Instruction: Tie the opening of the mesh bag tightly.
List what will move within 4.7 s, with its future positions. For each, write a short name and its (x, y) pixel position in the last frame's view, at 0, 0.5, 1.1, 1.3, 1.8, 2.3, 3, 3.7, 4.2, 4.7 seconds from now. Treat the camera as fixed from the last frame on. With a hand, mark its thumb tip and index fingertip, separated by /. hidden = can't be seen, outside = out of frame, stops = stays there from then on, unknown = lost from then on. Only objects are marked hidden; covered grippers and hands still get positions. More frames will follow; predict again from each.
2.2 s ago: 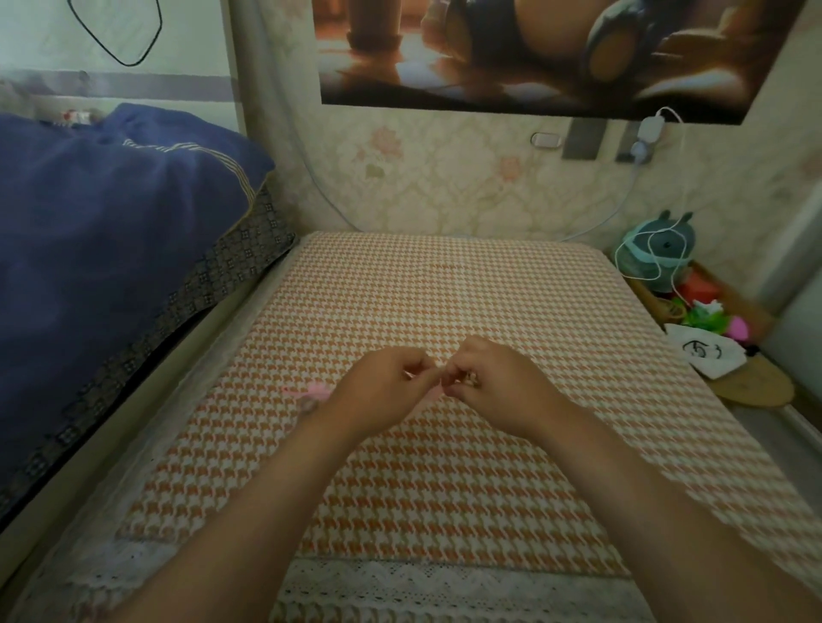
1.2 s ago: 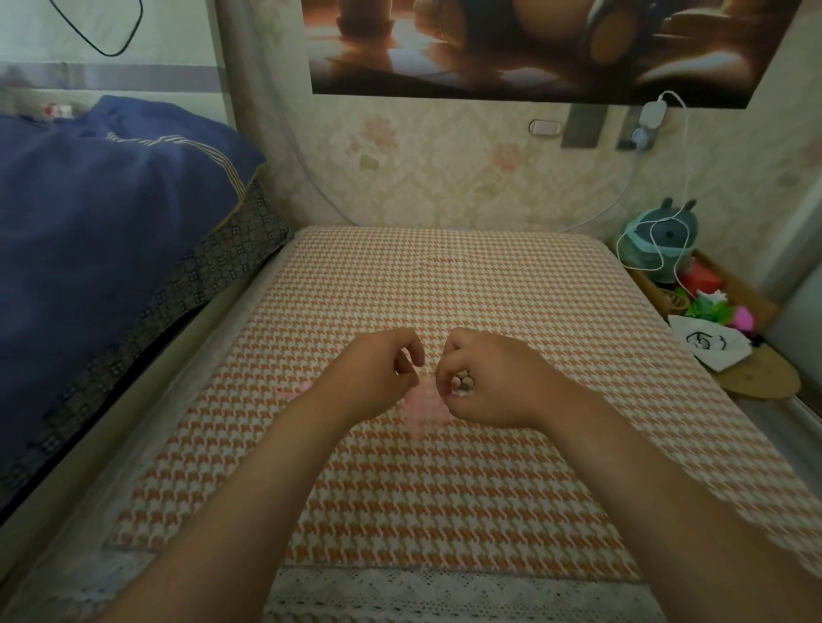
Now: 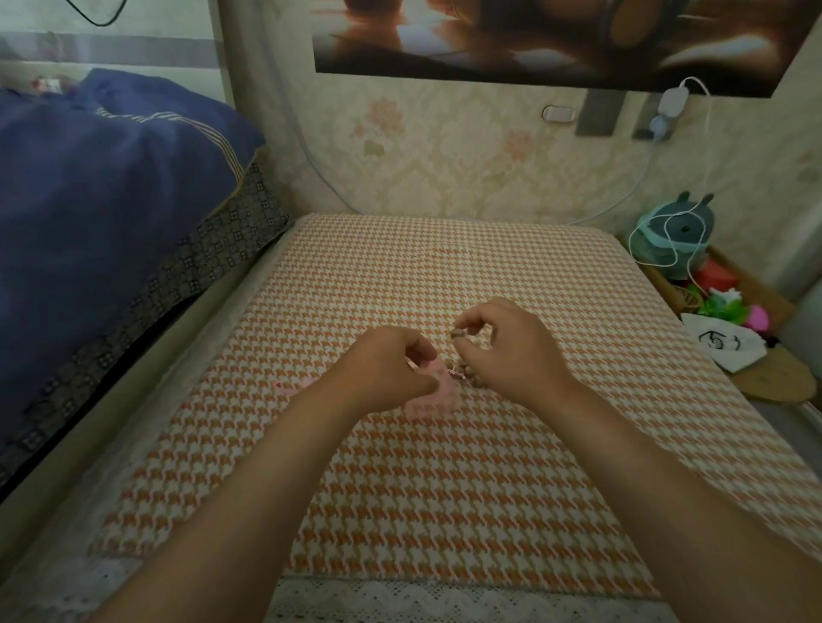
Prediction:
pink mesh drawstring bag: (433, 392) (433, 390) (432, 390) (435, 390) (435, 390) (437, 388) (441, 394) (469, 407) stops
left hand: (439, 379)/(436, 353) (432, 382)/(428, 354) (432, 379)/(429, 352) (435, 380)/(432, 353) (433, 382)/(432, 353) (423, 375)/(426, 357) (433, 383)/(437, 365) (457, 378)/(472, 377) (460, 365)/(473, 371) (453, 368)/(463, 366)
right hand: (456, 336)/(455, 329) (464, 325)/(457, 315) (451, 358)/(453, 354) (443, 338)/(444, 335) (450, 342)/(445, 326) (448, 363)/(437, 356) (427, 370)/(423, 356) (494, 380)/(481, 384) (516, 361)/(506, 360) (493, 365)/(497, 373)

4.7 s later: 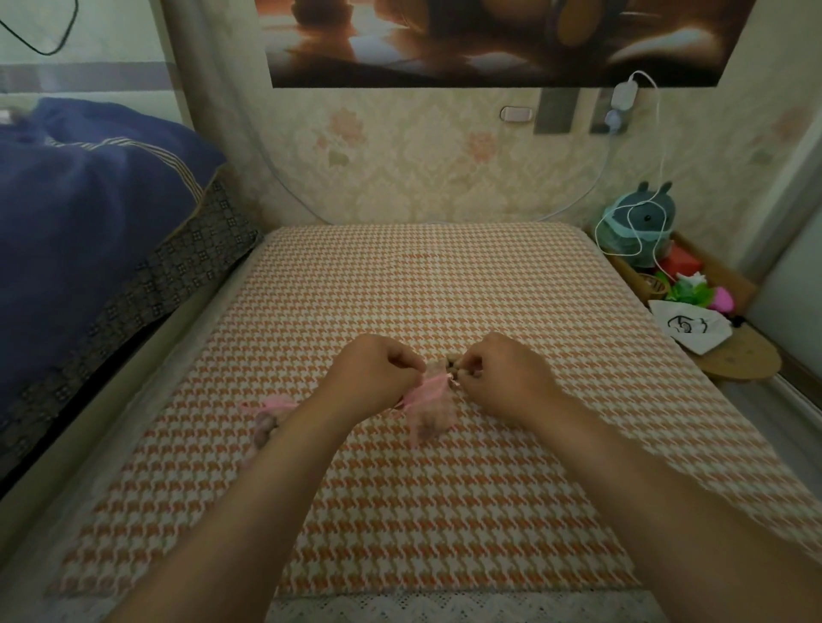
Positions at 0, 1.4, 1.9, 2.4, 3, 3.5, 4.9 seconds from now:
pink mesh drawstring bag: (430, 409) (424, 417) (434, 462) (440, 460) (440, 460) (438, 468) (428, 457)
left hand: (415, 374)/(424, 371) (432, 381)/(430, 385) (438, 379)/(443, 383) (441, 377)/(442, 367) (451, 369)/(448, 373) (445, 420)/(453, 423) (440, 370)/(440, 365)
right hand: (459, 368)/(464, 375) (452, 370)/(443, 396) (471, 427)/(453, 432) (448, 380)/(452, 381) (448, 380)/(445, 370) (459, 422)/(455, 418) (451, 369)/(442, 362)

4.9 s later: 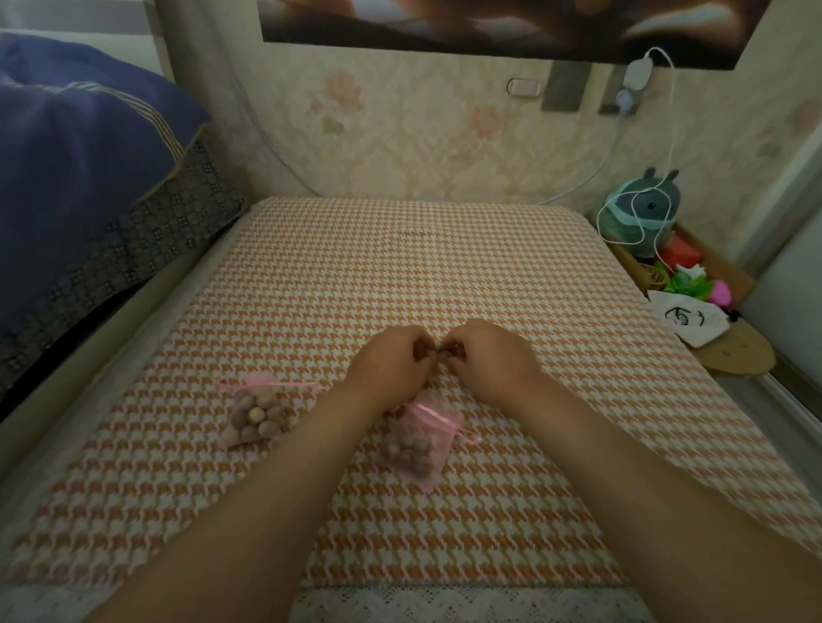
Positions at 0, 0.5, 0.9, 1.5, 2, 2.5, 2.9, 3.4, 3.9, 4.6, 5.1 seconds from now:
pink mesh drawstring bag: (419, 444) (419, 444) (419, 443) (407, 448) (413, 436) (413, 436) (413, 436) (413, 436) (409, 442) (421, 401) (414, 402)
left hand: (434, 353)/(434, 347) (442, 338)/(442, 350) (432, 391)/(440, 392) (418, 394)/(416, 403) (417, 380)/(421, 395) (417, 342)/(419, 338) (418, 357)/(428, 347) (431, 341)/(431, 353) (427, 387)/(418, 400) (422, 360)/(424, 366) (417, 357)/(418, 365)
right hand: (446, 352)/(437, 345) (433, 351)/(436, 340) (443, 387)/(445, 377) (431, 393)/(427, 396) (427, 404)/(419, 403) (444, 358)/(439, 347) (428, 353)/(426, 346) (429, 357)/(427, 347) (427, 387)/(427, 386) (437, 357)/(431, 346) (426, 377)/(433, 386)

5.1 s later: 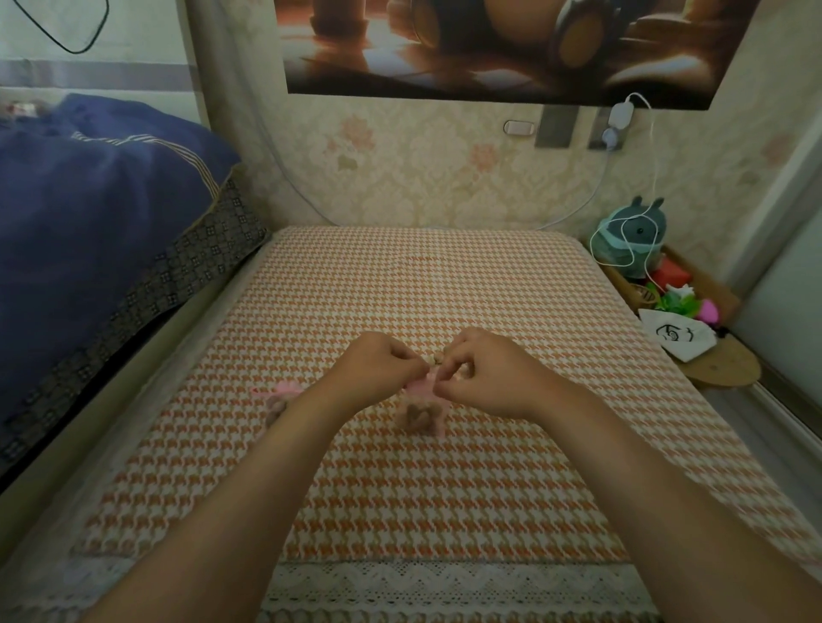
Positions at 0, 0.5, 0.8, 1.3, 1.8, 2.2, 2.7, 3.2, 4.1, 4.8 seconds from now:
pink mesh drawstring bag: (423, 406) (436, 420) (433, 419) (433, 419) (433, 419) (430, 426) (434, 431) stops
left hand: (425, 366)/(426, 374) (439, 376)/(430, 395) (425, 348)/(428, 350) (432, 363)/(428, 362) (443, 366)/(442, 367) (439, 385)/(440, 389) (442, 372)/(430, 399) (430, 382)/(439, 387) (475, 366)/(473, 363) (449, 362)/(449, 365)
right hand: (433, 382)/(439, 390) (457, 396)/(453, 399) (469, 361)/(454, 356) (438, 361)/(424, 348) (447, 372)/(440, 360) (441, 376)/(441, 375) (440, 388)/(437, 394) (456, 404)/(450, 407) (482, 372)/(473, 364) (462, 369)/(461, 365)

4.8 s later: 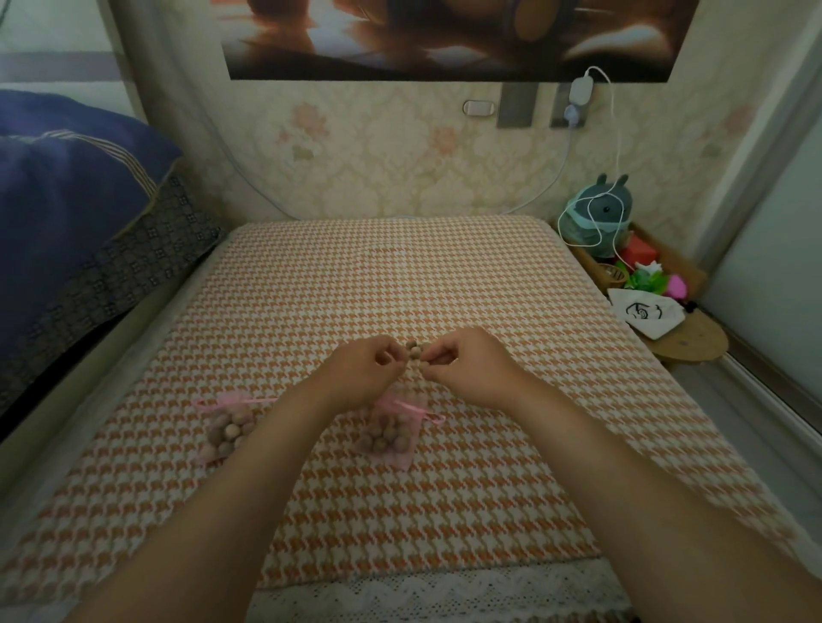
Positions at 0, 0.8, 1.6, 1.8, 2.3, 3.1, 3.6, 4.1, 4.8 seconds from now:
pink mesh drawstring bag: (389, 432) (389, 392) (390, 390) (371, 379) (370, 360) (364, 357) (358, 361) stops
left hand: (406, 359)/(407, 362) (386, 357)/(392, 366) (375, 355)/(387, 357) (353, 346)/(370, 352) (352, 346)/(361, 328) (348, 338)/(354, 324) (337, 340)/(349, 338) (343, 333)/(347, 346) (345, 333)/(351, 340)
right hand: (421, 366)/(420, 361) (394, 351)/(395, 346) (389, 349)/(385, 342) (434, 337)/(426, 324) (434, 353)/(437, 350) (383, 322)/(377, 312) (398, 345)/(393, 343) (351, 311)/(350, 302) (408, 317)/(397, 313)

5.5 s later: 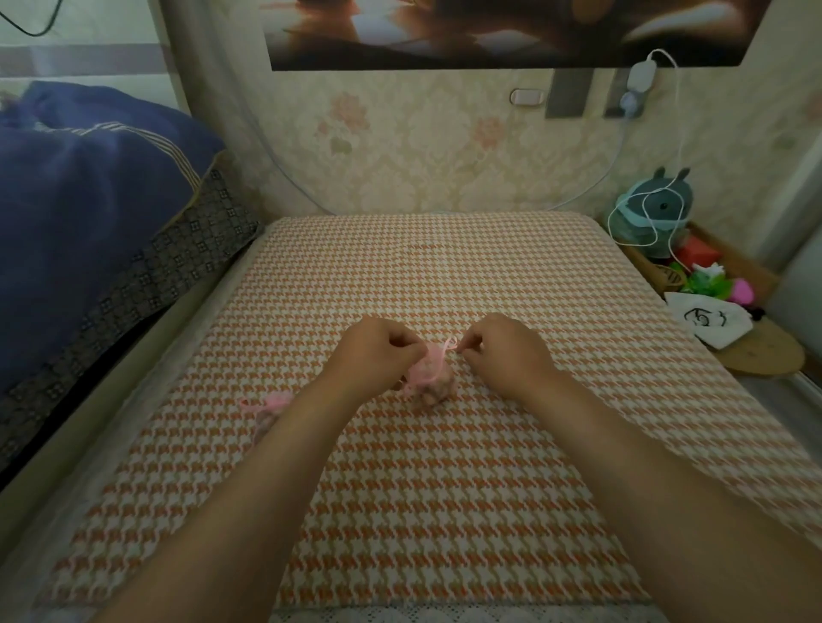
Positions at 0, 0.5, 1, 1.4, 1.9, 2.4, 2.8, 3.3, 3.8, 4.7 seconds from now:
pink mesh drawstring bag: (429, 375) (426, 374) (422, 373) (418, 373) (419, 376) (413, 377) (413, 376) (416, 376) (412, 379) (440, 385)
small wooden bead: hidden hidden hidden (464, 351) (454, 328) hidden hidden hidden hidden hidden
left hand: (418, 348)/(425, 354) (401, 353)/(410, 358) (400, 348)/(407, 348) (404, 343)/(414, 349) (404, 345)/(408, 355) (399, 340)/(403, 350) (399, 339)/(412, 343) (407, 343)/(417, 347) (405, 342)/(414, 347) (437, 353)/(445, 355)
right hand: (465, 348)/(461, 350) (436, 322)/(437, 314) (424, 339)/(421, 339) (463, 342)/(462, 330) (452, 329)/(450, 323) (413, 340)/(413, 325) (475, 343)/(472, 324) (465, 341)/(459, 333) (415, 350)/(411, 337) (488, 375)/(452, 344)

